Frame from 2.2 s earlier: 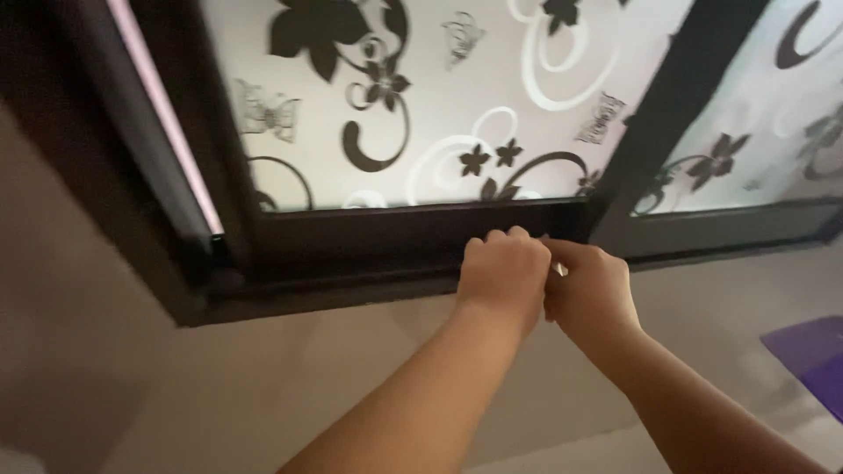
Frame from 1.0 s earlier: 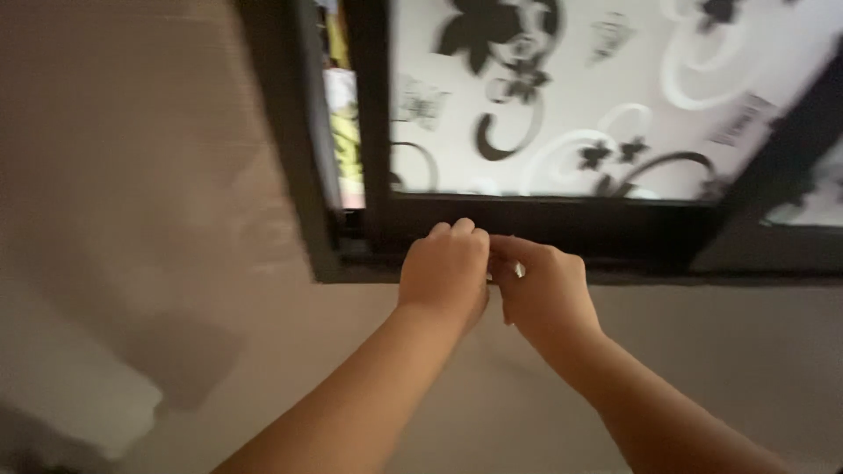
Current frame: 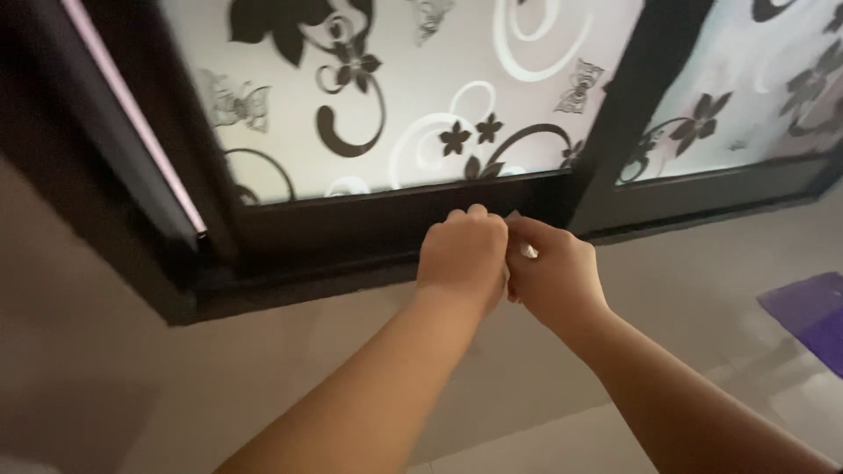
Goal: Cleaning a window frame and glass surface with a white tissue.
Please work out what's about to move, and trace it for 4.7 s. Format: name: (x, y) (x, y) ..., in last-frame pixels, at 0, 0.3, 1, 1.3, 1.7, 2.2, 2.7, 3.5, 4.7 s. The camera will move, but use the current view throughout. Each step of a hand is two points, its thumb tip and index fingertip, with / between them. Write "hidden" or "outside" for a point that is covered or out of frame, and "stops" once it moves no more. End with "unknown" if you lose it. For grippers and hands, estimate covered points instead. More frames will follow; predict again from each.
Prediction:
white tissue: (526, 250) (472, 254) (365, 273) (433, 268) (537, 260) (519, 257) (368, 273) (474, 257) (430, 248)
left hand: (495, 270)/(486, 246) (435, 264)/(426, 250) (345, 287)/(346, 270) (404, 284)/(406, 267) (490, 268)/(494, 255) (471, 265)/(477, 261) (343, 287)/(337, 269) (443, 268)/(441, 266) (393, 284)/(390, 284)
right hand: (508, 239)/(499, 235) (448, 241)/(441, 241) (376, 270)/(362, 251) (434, 263)/(422, 243) (520, 254)/(513, 236) (503, 251)/(500, 238) (365, 270)/(359, 242) (473, 268)/(461, 246) (422, 278)/(398, 248)

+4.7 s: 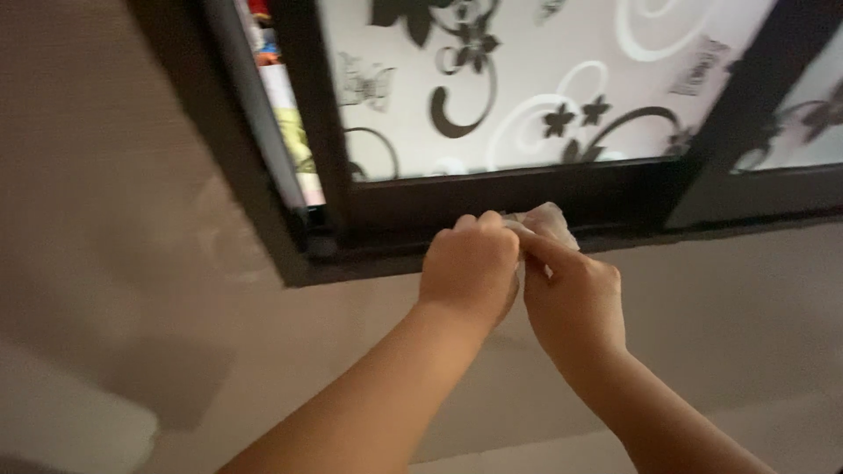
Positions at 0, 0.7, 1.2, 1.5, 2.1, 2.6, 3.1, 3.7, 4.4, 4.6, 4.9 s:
white tissue: (540, 229) (520, 234) (651, 252) (634, 258) (488, 257) (410, 248) (534, 237) (570, 239) (563, 238) (581, 241) (628, 244)
left hand: (500, 260)/(497, 260) (487, 246)/(483, 255) (625, 256)/(620, 256) (607, 259)/(604, 259) (463, 255)/(459, 261) (397, 252)/(384, 256) (514, 253)/(502, 252) (546, 245)/(533, 253) (540, 250)/(525, 254) (562, 245)/(555, 250) (595, 255)/(598, 247)
right hand: (532, 256)/(511, 227) (537, 248)/(504, 227) (672, 249)/(641, 229) (648, 253)/(624, 236) (500, 245)/(479, 232) (422, 242)/(403, 228) (561, 248)/(547, 218) (623, 264)/(607, 242) (625, 243)/(612, 229) (602, 230)/(589, 212) (633, 231)/(624, 217)

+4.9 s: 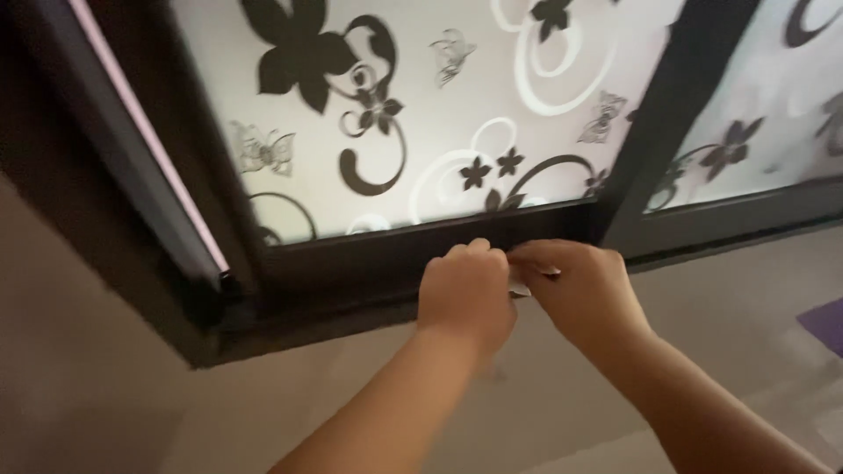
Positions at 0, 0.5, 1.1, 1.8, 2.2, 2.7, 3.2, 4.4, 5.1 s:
white tissue: (519, 280) (547, 270) (373, 315) (290, 314) (466, 288) hidden hidden (120, 241) (177, 273)
left hand: (491, 294)/(493, 285) (524, 287)/(520, 275) (370, 327)/(347, 311) (267, 348)/(266, 332) (437, 320)/(437, 304) (535, 301)/(530, 287) (451, 310)/(451, 300) (194, 288)/(163, 238) (167, 326)/(181, 268)
right hand: (520, 269)/(513, 254) (546, 262)/(542, 250) (357, 294)/(363, 286) (276, 304)/(269, 299) (454, 284)/(445, 280) (562, 275)/(551, 254) (470, 279)/(456, 262) (137, 209)/(128, 201) (205, 277)/(200, 264)

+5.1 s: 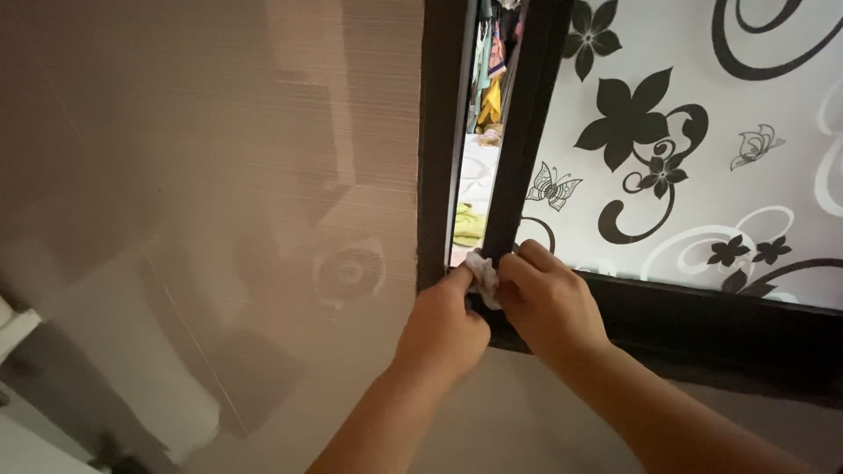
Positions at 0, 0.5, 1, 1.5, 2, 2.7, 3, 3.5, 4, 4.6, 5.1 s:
white tissue: (483, 276) (528, 290) (646, 346) (745, 367) (690, 342) (557, 317) (665, 341) (717, 277) (558, 207) (543, 219) (563, 200)
black-framed sliding window panel with floral glass: (721, 178) (734, 196) (771, 201) (756, 211) (756, 204) (751, 208) (763, 205) (756, 196) (748, 188) (744, 186) (752, 189)
left hand: (471, 313)/(479, 273) (500, 287)/(492, 258) (509, 301)/(500, 260) (508, 306)/(496, 268) (511, 301)/(497, 262) (501, 302)/(490, 270) (502, 306)/(490, 267) (501, 301)/(488, 274) (553, 54)/(546, 91) (546, 57)/(538, 102) (551, 53)/(543, 104)
right hand: (499, 287)/(504, 277) (562, 285)/(568, 287) (671, 353)/(691, 354) (779, 359)/(798, 371) (729, 341)/(748, 347) (581, 304)/(597, 307) (671, 339)/(713, 344) (789, 270)/(808, 294) (577, 185)/(591, 196) (561, 193)/(569, 198) (594, 169)/(603, 178)

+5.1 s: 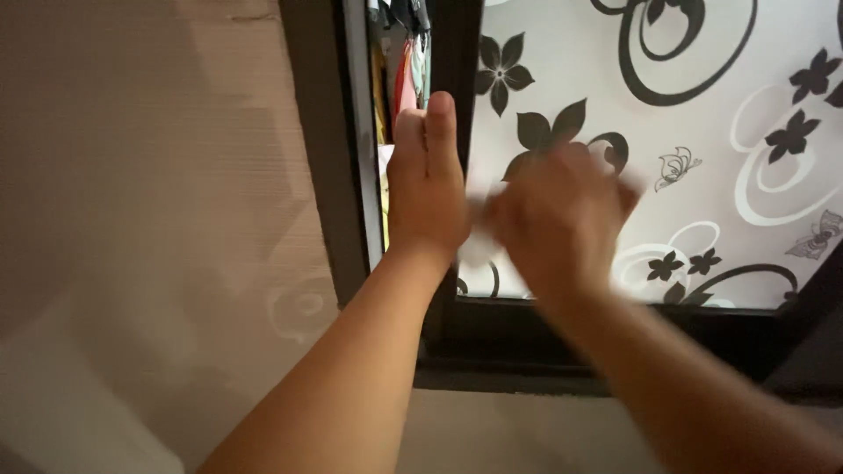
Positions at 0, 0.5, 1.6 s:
white tissue: (482, 230) (515, 176) (560, 189)
black-framed sliding window panel with floral glass: (651, 195) (672, 187) (664, 181)
right hand: (506, 197)/(514, 205) (585, 136)/(577, 153) (615, 162)/(622, 181)

